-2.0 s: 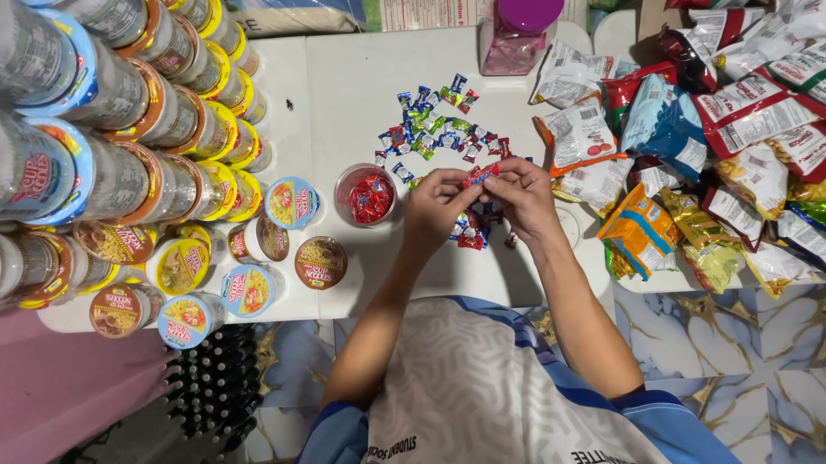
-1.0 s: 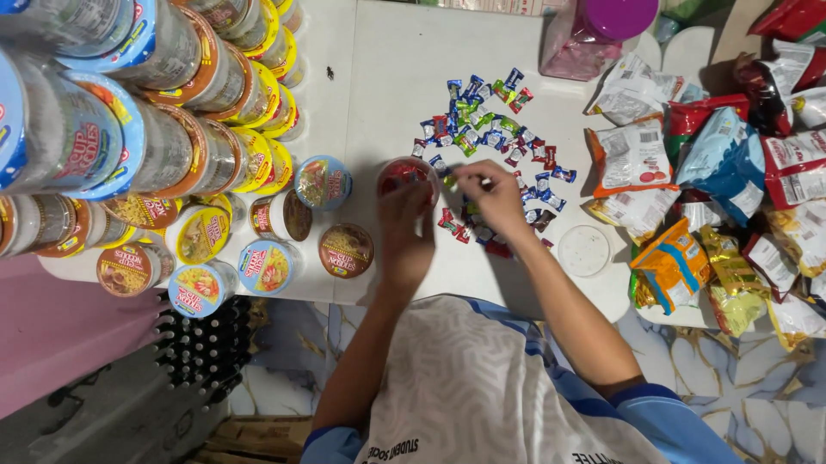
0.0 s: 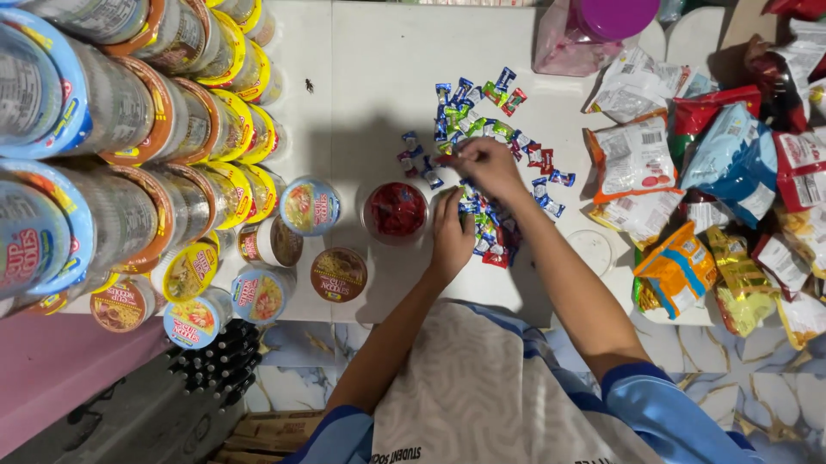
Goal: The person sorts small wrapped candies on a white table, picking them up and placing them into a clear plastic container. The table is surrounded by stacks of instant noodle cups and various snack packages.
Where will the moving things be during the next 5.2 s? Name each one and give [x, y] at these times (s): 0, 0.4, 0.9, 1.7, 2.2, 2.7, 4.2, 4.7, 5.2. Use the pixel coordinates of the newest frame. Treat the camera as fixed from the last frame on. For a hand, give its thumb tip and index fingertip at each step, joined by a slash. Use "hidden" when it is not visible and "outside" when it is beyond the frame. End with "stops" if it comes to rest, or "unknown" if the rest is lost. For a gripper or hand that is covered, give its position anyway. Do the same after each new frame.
red wrapped candy: hidden [506, 205] [518, 232] [386, 203] hidden hidden hidden hidden hidden
red wrapped candy: hidden hidden hidden hidden hidden hidden [497, 237] [395, 237] hidden
left hand: [470, 214]/[461, 188] [499, 210]/[497, 201] [500, 233]/[506, 230] [370, 234]/[367, 224] [485, 218]/[489, 194] [487, 234]/[481, 197] [479, 240]/[492, 238] [375, 252]/[384, 236] [370, 247]/[353, 231]
right hand: [459, 160]/[464, 159] [520, 208]/[522, 207] [539, 220]/[537, 220] [406, 223]/[403, 218] [503, 166]/[500, 160] [521, 196]/[521, 192] [515, 236]/[512, 237] [415, 232]/[412, 232] [424, 238]/[416, 219]

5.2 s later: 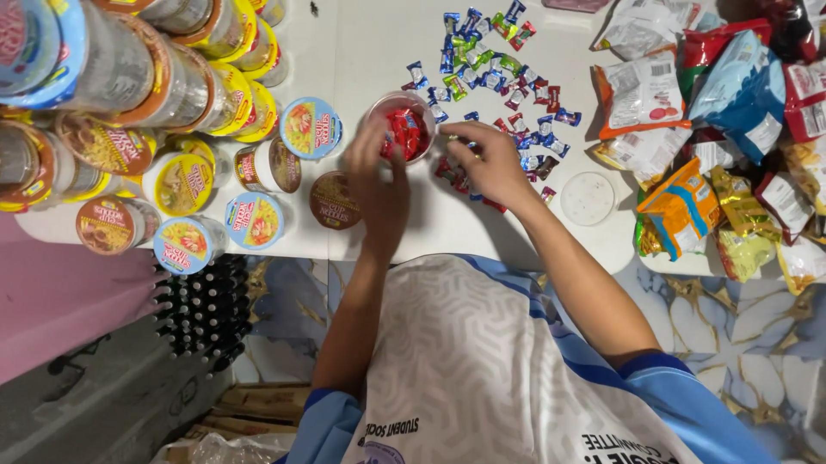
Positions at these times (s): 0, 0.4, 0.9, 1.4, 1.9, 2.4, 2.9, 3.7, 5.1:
red wrapped candy: [494, 204] [502, 205] [521, 178] [554, 136] [495, 133] [406, 126] hidden hidden hidden
pile of assorted wrapped candies: [494, 101] [494, 101] [494, 101] [494, 101] [494, 101] [494, 101] [494, 101] [506, 82] [502, 78]
left hand: [398, 146]/[383, 124] [498, 211]/[507, 188] [531, 180]/[530, 178] [559, 129]/[563, 132] [482, 127]/[491, 130] [384, 132]/[383, 129] [482, 180]/[483, 159] [520, 149]/[492, 95] [517, 167]/[512, 111]
right hand: [450, 147]/[442, 128] [511, 213]/[515, 202] [549, 179]/[545, 174] [599, 129]/[598, 123] [527, 125]/[520, 122] [425, 125]/[417, 117] [550, 135]/[548, 127] [525, 135]/[523, 86] [519, 138]/[521, 109]

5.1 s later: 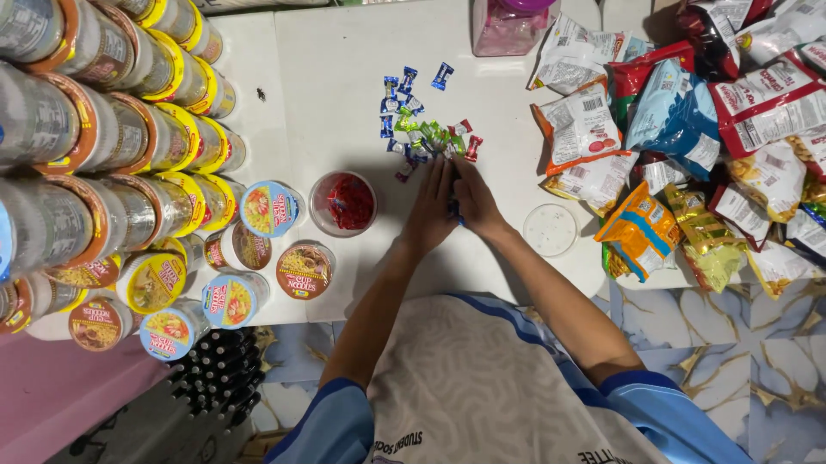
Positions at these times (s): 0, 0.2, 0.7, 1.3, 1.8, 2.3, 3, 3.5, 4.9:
dark red and white wrapped candy: hidden hidden hidden hidden hidden hidden [456, 203] [429, 212] hidden
left hand: [463, 209]/[447, 162] [460, 224]/[437, 178] [451, 220]/[437, 188] [450, 231]/[433, 199] [424, 235]/[418, 203] [435, 213]/[437, 204] [442, 213]/[440, 213] [420, 205]/[418, 204] [403, 242]/[402, 234]
right hand: [457, 185]/[456, 157] [470, 184]/[466, 160] [446, 214]/[451, 179] [455, 216]/[458, 198] [440, 224]/[436, 206] [454, 198]/[457, 178] [474, 200]/[478, 185] [439, 219]/[434, 198] [423, 224]/[419, 218]

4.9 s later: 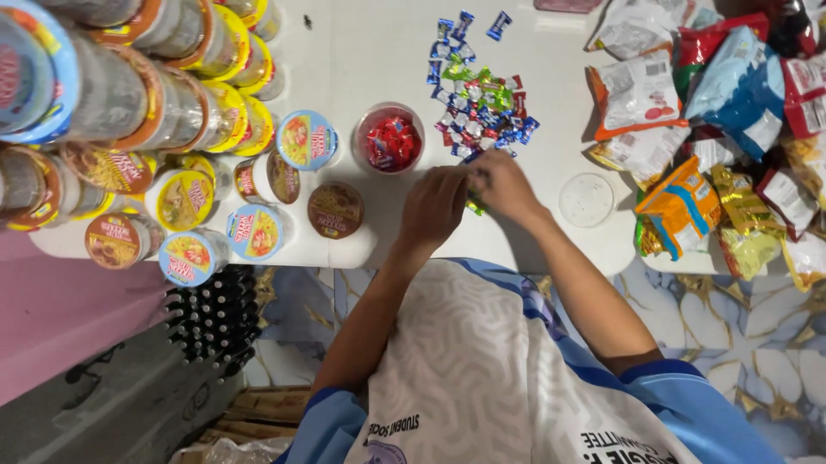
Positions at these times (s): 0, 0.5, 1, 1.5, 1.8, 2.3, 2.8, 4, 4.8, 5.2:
dark red and white wrapped candy: hidden hidden hidden [509, 154] [525, 165] [428, 147] hidden hidden hidden hidden
blue and white wrapped candy: hidden hidden hidden hidden hidden hidden hidden [514, 170] [419, 157] [393, 153]
left hand: [462, 183]/[463, 174] [465, 187]/[465, 185] [482, 178]/[484, 163] [501, 154]/[502, 160] [514, 154]/[514, 174] [411, 140]/[423, 157] [417, 152]/[412, 132] [503, 170]/[504, 178] [408, 160]/[416, 159] [379, 155]/[371, 141]
right hand: [475, 176]/[472, 169] [477, 198]/[477, 187] [511, 169]/[501, 151] [514, 166]/[514, 149] [539, 168]/[536, 153] [442, 140]/[431, 131] [480, 122]/[475, 113] [523, 174]/[521, 159] [437, 156]/[432, 147] [414, 151]/[407, 136]

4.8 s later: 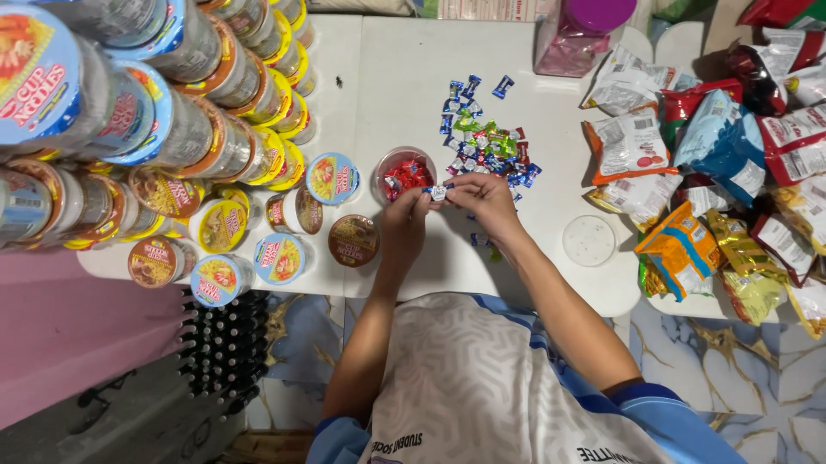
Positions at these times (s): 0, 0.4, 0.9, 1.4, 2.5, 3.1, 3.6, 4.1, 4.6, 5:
blue and white wrapped candy: [438, 193] [415, 190] hidden hidden hidden hidden hidden hidden hidden hidden
dark red and white wrapped candy: hidden hidden hidden [513, 192] [469, 179] hidden hidden hidden hidden hidden
blue and white wrapped candy: hidden hidden hidden hidden hidden hidden [494, 207] [494, 202] [487, 187] [495, 185]
left hand: [428, 196]/[435, 195] [402, 191]/[396, 179] [488, 217]/[497, 209] [509, 192]/[503, 181] [455, 185]/[460, 175] [434, 193]/[439, 175] [498, 208]/[503, 192] [502, 188]/[503, 183] [483, 173]/[494, 187] [500, 187]/[500, 171]
right hand: [452, 194]/[448, 186] [433, 190]/[426, 176] [488, 187]/[508, 188] [511, 202]/[519, 193] [484, 176]/[479, 169] [501, 188]/[494, 182] [512, 216]/[522, 211] [519, 206]/[521, 204] [520, 188]/[520, 182] [519, 188]/[518, 174]

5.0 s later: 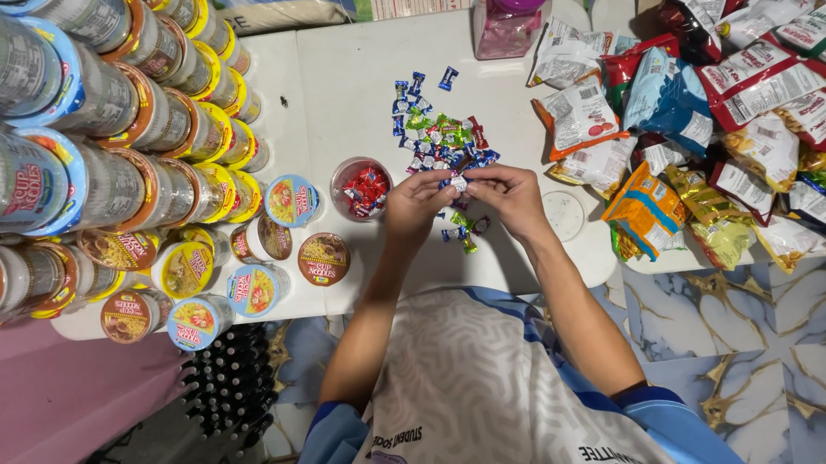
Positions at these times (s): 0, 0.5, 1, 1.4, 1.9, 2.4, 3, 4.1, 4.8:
blue and white wrapped candy: [458, 184] [447, 189] [372, 190] [353, 196] stops
dark red and white wrapped candy: hidden hidden hidden hidden [471, 198] [467, 194] [458, 192] [403, 193] hidden
left hand: [450, 191]/[449, 175] [431, 195]/[433, 177] [347, 208]/[345, 188] [417, 209]/[425, 198] [459, 202]/[461, 194] [459, 190]/[457, 179] [450, 201]/[447, 181] [392, 198]/[392, 194] [451, 201]/[458, 195]
right hand: [470, 189]/[467, 175] [460, 189]/[454, 178] [381, 201]/[362, 190] [450, 207]/[453, 194] [483, 199]/[476, 193] [477, 198]/[472, 184] [463, 180]/[461, 174] [415, 190]/[412, 185] [478, 189]/[489, 182]

